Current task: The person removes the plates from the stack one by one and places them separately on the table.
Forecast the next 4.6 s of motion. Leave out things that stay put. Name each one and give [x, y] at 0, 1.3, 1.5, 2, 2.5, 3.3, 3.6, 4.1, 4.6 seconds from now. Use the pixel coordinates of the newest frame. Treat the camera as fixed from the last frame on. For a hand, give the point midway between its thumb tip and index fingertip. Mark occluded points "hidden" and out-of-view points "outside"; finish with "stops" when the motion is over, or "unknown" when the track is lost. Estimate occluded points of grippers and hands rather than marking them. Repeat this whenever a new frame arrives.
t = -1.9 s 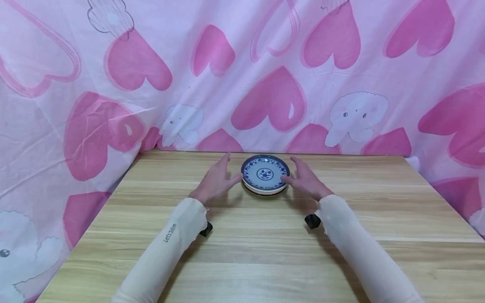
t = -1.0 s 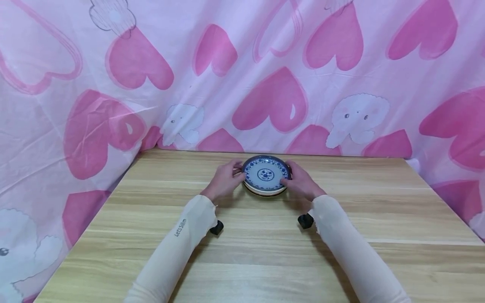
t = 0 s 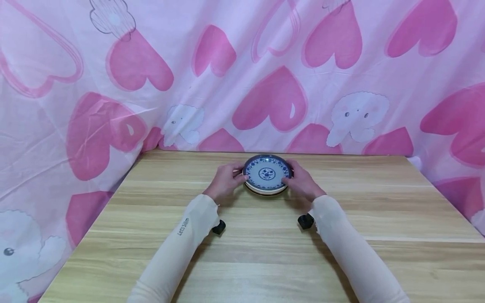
blue and white patterned plate: [267, 172] [276, 172] [276, 171] [285, 168] [297, 166] [313, 169] [314, 170] [314, 175] [314, 175]
right hand: [285, 169] [295, 169] [296, 168] [305, 166] [318, 164] [335, 170] [336, 170] stops

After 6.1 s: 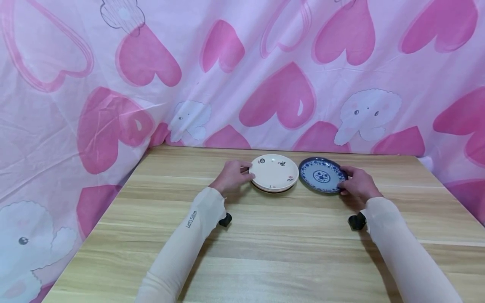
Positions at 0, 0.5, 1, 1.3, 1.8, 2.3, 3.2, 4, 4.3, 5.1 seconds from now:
right hand: [344, 176] [344, 175] [342, 169] [335, 166] [323, 164] [312, 167] [297, 168] [295, 169] [296, 168] [302, 167]

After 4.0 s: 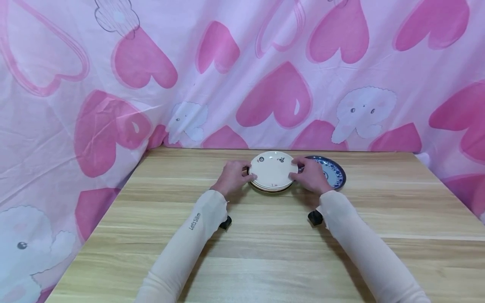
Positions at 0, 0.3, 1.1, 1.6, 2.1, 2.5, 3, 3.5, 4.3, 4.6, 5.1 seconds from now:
cream plate with small flower prints: [273, 169] [274, 169] [278, 169] [280, 170] [283, 171] [287, 171] [296, 170] [309, 175] [317, 189] [322, 195] [334, 202]
right hand: [293, 168] [294, 167] [299, 165] [302, 166] [304, 166] [308, 166] [318, 165] [330, 169] [339, 183] [343, 187] [353, 193]

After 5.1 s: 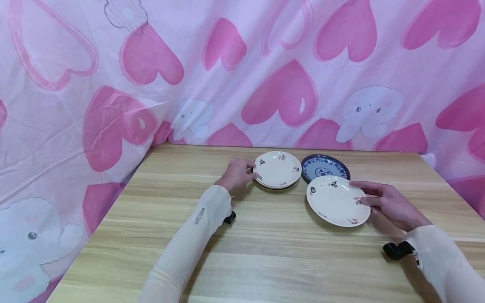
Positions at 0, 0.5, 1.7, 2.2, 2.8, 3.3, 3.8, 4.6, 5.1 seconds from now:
cream plate with small flower prints: [338, 201] [352, 206] [365, 213] stops
right hand: [358, 192] [371, 196] [382, 204] [383, 214] [381, 217] [379, 215] [378, 203] [346, 176] [324, 169]

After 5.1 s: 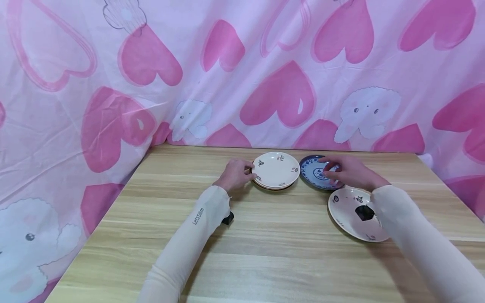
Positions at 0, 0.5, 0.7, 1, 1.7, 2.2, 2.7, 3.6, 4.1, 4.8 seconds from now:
cream plate with small flower prints: [276, 169] [276, 169] [276, 169] [276, 169] [276, 169] [277, 169] [278, 168] [280, 168] [280, 169] [281, 180]
right hand: [322, 170] [301, 166] [298, 166] [294, 168] [296, 169] [297, 168] [298, 167] [301, 164] [302, 166] [300, 173]

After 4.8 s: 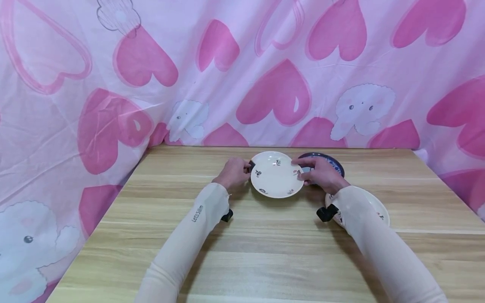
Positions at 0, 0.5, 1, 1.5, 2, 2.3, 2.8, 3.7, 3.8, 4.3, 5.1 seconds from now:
cream plate with small flower prints: [277, 178] [277, 189] [278, 203] [280, 213] [280, 218] stops
right hand: [297, 171] [295, 179] [292, 188] [293, 196] [293, 200] [293, 203] [294, 204] [297, 169] [296, 169] [292, 171] [290, 172]

